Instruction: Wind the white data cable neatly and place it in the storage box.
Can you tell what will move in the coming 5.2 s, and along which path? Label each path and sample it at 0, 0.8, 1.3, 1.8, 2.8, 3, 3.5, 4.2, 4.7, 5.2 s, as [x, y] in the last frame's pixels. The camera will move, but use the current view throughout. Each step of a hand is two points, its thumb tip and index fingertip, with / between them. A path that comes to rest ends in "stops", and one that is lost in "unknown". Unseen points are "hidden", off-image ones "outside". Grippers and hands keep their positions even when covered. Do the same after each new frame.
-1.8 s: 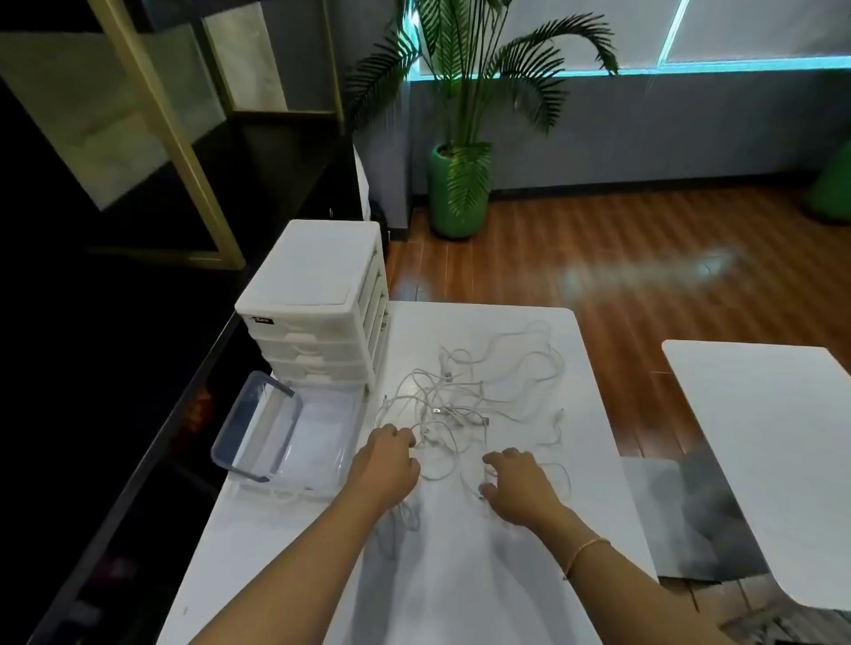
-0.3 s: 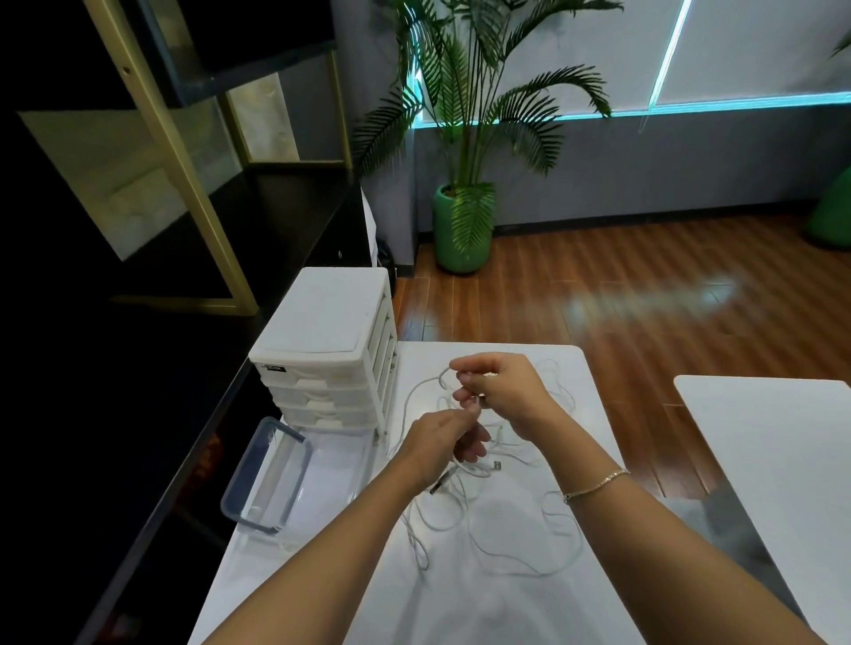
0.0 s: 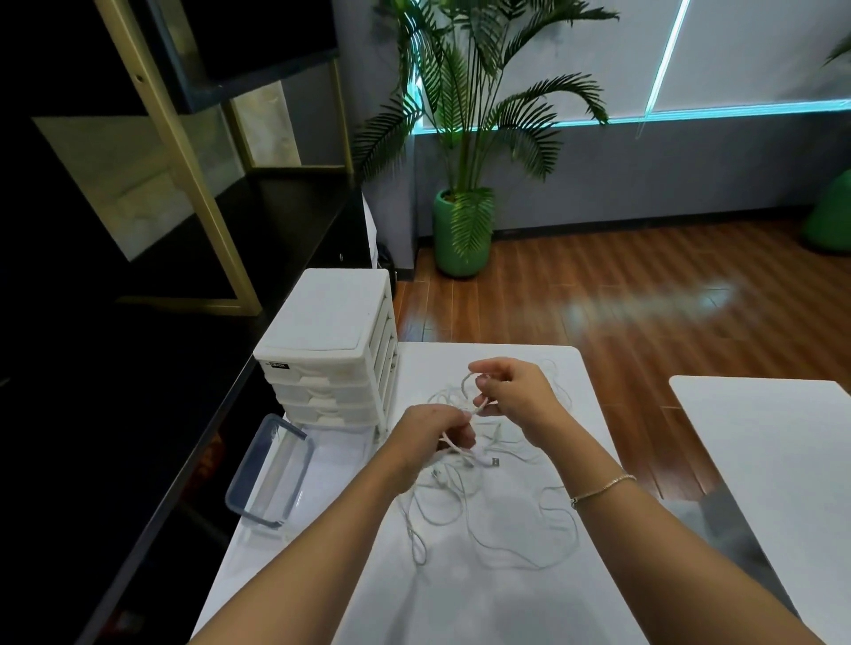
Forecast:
white data cable: [465, 419] [453, 423] [471, 428] [468, 413] [435, 422] [438, 424] [445, 419] [470, 429] [470, 459] [440, 531]
left hand: [465, 417]/[474, 437] [448, 364]/[471, 387] [502, 425]/[493, 400] [488, 399]/[485, 422] [442, 380]/[449, 371] [436, 396]/[436, 375] [445, 408]/[456, 426] [453, 400]/[459, 428] [445, 424]/[474, 431] [424, 487]/[445, 495]
right hand: [482, 383]/[468, 371] [461, 401]/[470, 368] [478, 399]/[451, 380] [472, 387]/[459, 370] [447, 422]/[447, 432] [451, 428]/[450, 438] [456, 406]/[447, 412] [471, 411]/[463, 412] [479, 445]/[469, 443] [453, 523]/[444, 510]

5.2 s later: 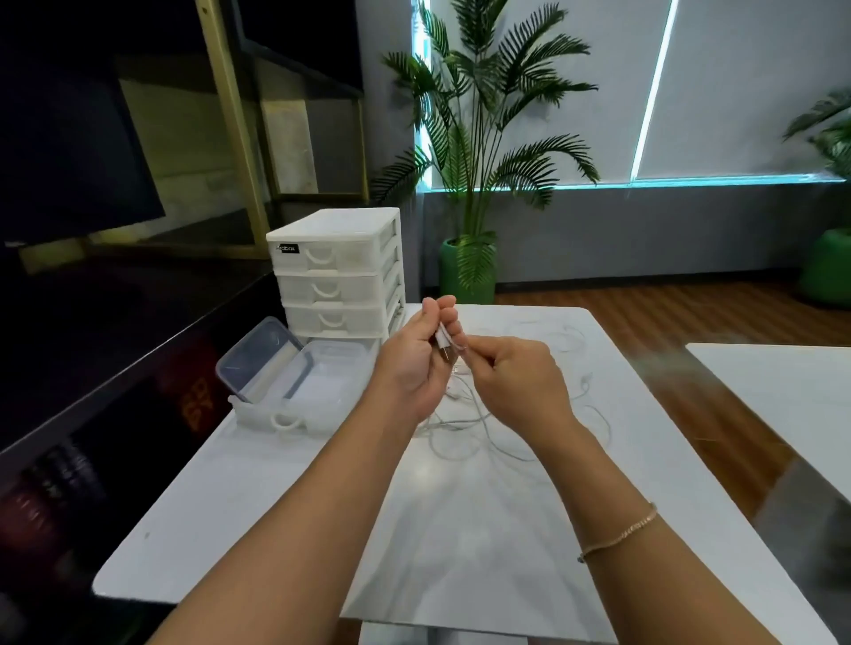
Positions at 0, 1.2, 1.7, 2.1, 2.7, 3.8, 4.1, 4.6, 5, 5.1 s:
white data cable: [449, 344] [456, 353] [449, 341] [442, 337] [427, 328] [408, 327] [415, 316] [436, 260] [440, 268] [438, 268]
left hand: [433, 300]/[455, 300] [448, 330]/[464, 355] [438, 323]/[447, 361] [430, 320]/[431, 348] [396, 305]/[424, 301] [408, 305]/[415, 294] [422, 300]/[435, 289] [435, 251]/[456, 269] [432, 257]/[442, 291] [431, 257]/[444, 286]
right hand: [464, 338]/[454, 342] [447, 353]/[446, 357] [442, 338]/[446, 338] [446, 319]/[444, 318] [438, 321]/[434, 310] [419, 356]/[422, 352] [421, 343]/[424, 337] [437, 263]/[437, 269] [439, 263]/[444, 264] [441, 260]/[441, 263]

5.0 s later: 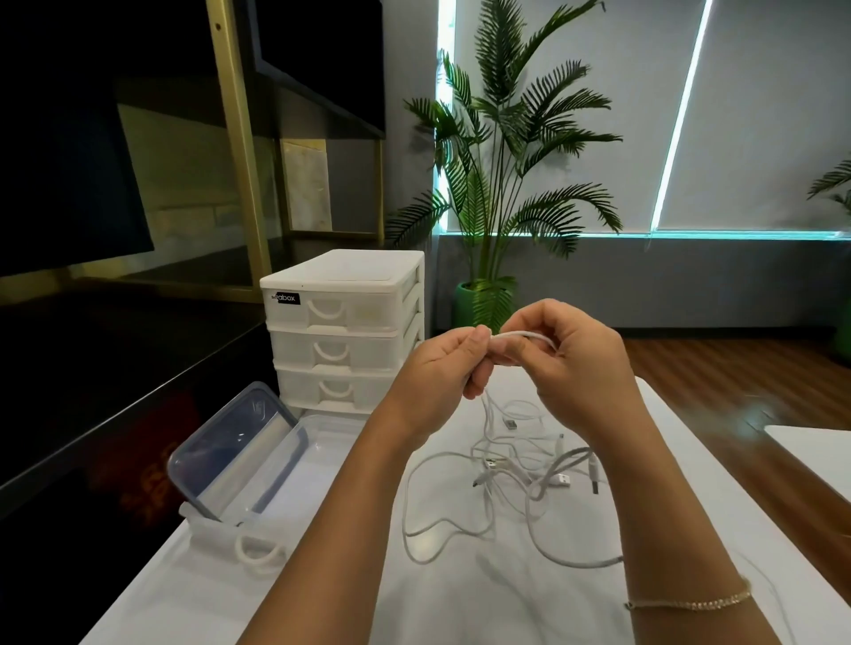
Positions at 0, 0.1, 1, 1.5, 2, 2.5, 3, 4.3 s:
white data cable: [495, 339] [492, 339] [439, 311] [421, 302] [418, 291] [443, 302] [452, 313] [433, 318]
left hand: [482, 323]/[496, 374] [479, 323]/[500, 366] [383, 286]/[426, 262] [362, 277]/[411, 253] [357, 265]/[405, 242] [384, 272]/[437, 258] [403, 276]/[436, 308] [437, 297]/[467, 305]
right hand: [493, 333]/[501, 336] [495, 328]/[497, 334] [472, 370]/[451, 353] [516, 409]/[490, 384] [513, 425]/[528, 435] [488, 338]/[460, 335] [500, 322]/[483, 337] [456, 350]/[458, 364]

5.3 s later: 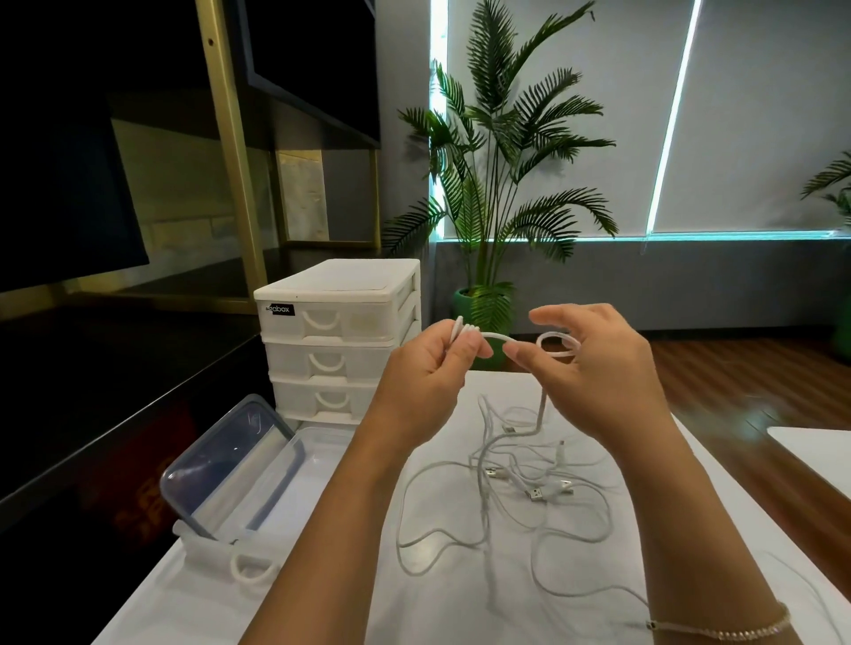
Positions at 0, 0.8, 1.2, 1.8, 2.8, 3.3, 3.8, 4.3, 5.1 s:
white data cable: [472, 336] [452, 353] [445, 357] [459, 405] [397, 334] [428, 334] [490, 377] [511, 387] [493, 378]
left hand: [473, 321]/[493, 346] [458, 348]/[457, 373] [447, 323]/[422, 373] [499, 378]/[455, 412] [366, 300]/[399, 284] [437, 318]/[458, 313] [488, 360]/[524, 396] [518, 370]/[558, 401] [489, 340]/[512, 376]
right hand: [506, 337]/[524, 308] [607, 303]/[584, 281] [584, 315]/[563, 295] [604, 319]/[589, 297] [489, 373]/[464, 376] [456, 384]/[462, 395] [508, 345]/[505, 355] [526, 315]/[529, 314] [493, 366]/[478, 328]

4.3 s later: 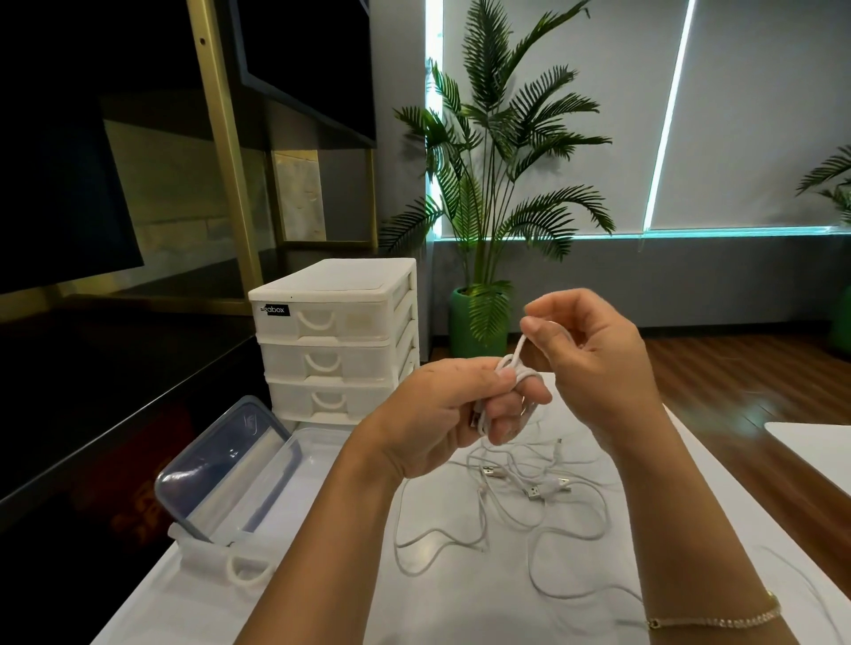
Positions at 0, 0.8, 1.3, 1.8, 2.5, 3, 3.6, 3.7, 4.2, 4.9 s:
white data cable: [507, 386] [488, 377] [497, 374] [519, 368] [499, 355] [490, 347] [471, 358] [472, 360] [475, 360] [484, 397]
left hand: [513, 368]/[553, 399] [484, 339]/[507, 374] [504, 366]/[510, 349] [529, 333]/[523, 331] [492, 320]/[501, 335] [487, 328]/[491, 312] [465, 335]/[465, 308] [464, 337]/[464, 310] [474, 345]/[469, 316] [480, 366]/[493, 360]
right hand: [520, 313]/[523, 311] [488, 365]/[472, 326] [499, 347]/[485, 355] [518, 345]/[514, 361] [495, 349]/[528, 332] [493, 335]/[496, 361] [493, 329]/[492, 361] [491, 333]/[489, 358] [501, 325]/[497, 353] [512, 322]/[512, 352]

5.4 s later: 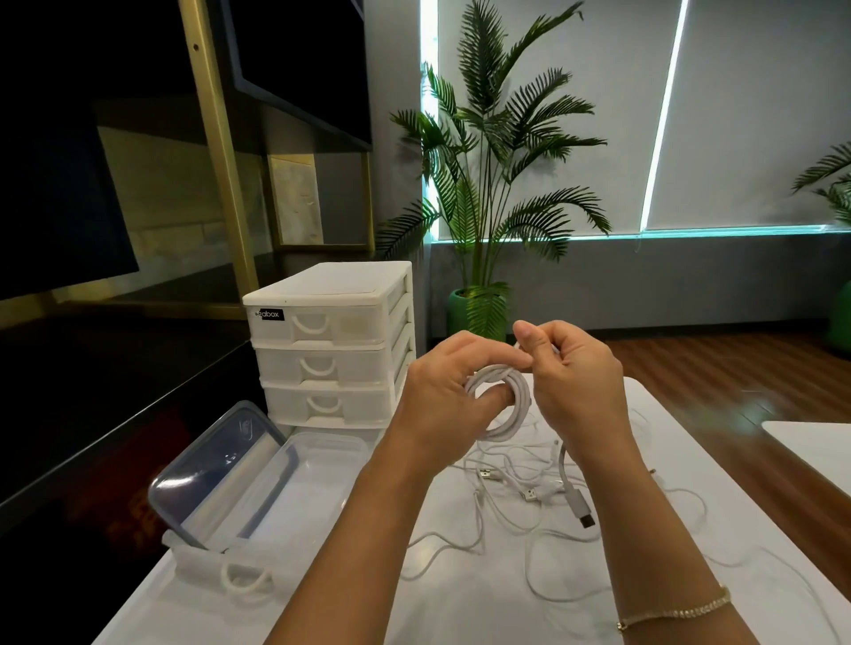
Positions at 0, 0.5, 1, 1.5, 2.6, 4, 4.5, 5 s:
white data cable: [500, 400] [469, 392] [488, 395] [494, 396] [480, 374] [476, 403] [473, 388] [480, 379]
left hand: [520, 380]/[536, 349] [483, 358]/[485, 351] [489, 361]/[487, 358] [495, 376]/[498, 366] [477, 362]/[477, 339] [499, 380]/[490, 365] [479, 352]/[494, 350] [488, 354]/[485, 350]
right hand: [520, 317]/[516, 353] [488, 354]/[474, 348] [486, 371]/[495, 397] [485, 374]/[491, 391] [491, 366]/[489, 396] [524, 335]/[516, 316] [504, 348]/[507, 321] [490, 360]/[501, 364]

